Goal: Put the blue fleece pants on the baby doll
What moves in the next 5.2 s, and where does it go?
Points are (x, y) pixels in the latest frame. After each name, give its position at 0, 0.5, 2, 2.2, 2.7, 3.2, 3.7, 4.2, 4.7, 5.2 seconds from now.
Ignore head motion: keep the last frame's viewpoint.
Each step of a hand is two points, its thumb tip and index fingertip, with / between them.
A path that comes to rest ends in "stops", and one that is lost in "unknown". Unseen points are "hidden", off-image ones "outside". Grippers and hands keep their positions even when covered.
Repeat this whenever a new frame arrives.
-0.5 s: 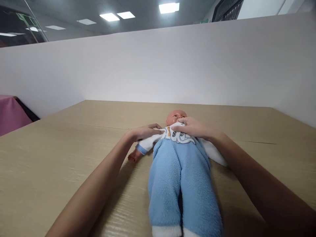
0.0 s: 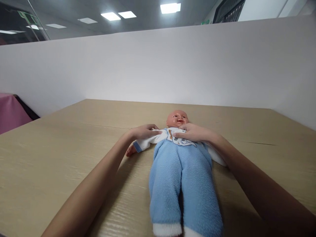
blue fleece pants: (182, 177) (182, 177) (182, 178) (181, 177) (180, 178) (179, 177) (179, 176) (179, 177) (178, 175) (175, 174)
left hand: (163, 132)/(159, 133) (155, 151)/(158, 147) (154, 152)/(155, 144) (156, 151)/(156, 145) (159, 149)/(158, 151) (157, 147)/(158, 145) (155, 143)/(154, 142) (157, 145)/(156, 147) (157, 141)/(155, 143) (152, 143)/(152, 144)

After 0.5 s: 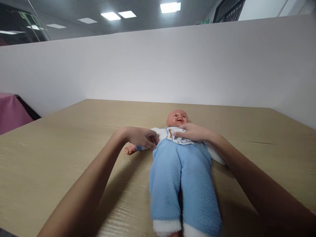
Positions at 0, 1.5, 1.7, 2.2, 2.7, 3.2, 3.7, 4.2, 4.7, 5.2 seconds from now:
blue fleece pants: (182, 176) (181, 176) (181, 176) (180, 177) (179, 176) (179, 175) (178, 176) (177, 174) (175, 173) (177, 176)
left hand: (155, 151)/(158, 147) (154, 151)/(154, 143) (156, 150)/(155, 144) (159, 149)/(157, 151) (157, 146)/(158, 144) (154, 143)/(154, 141) (157, 144)/(156, 146) (156, 141)/(155, 143) (152, 143)/(152, 143) (194, 133)/(196, 129)

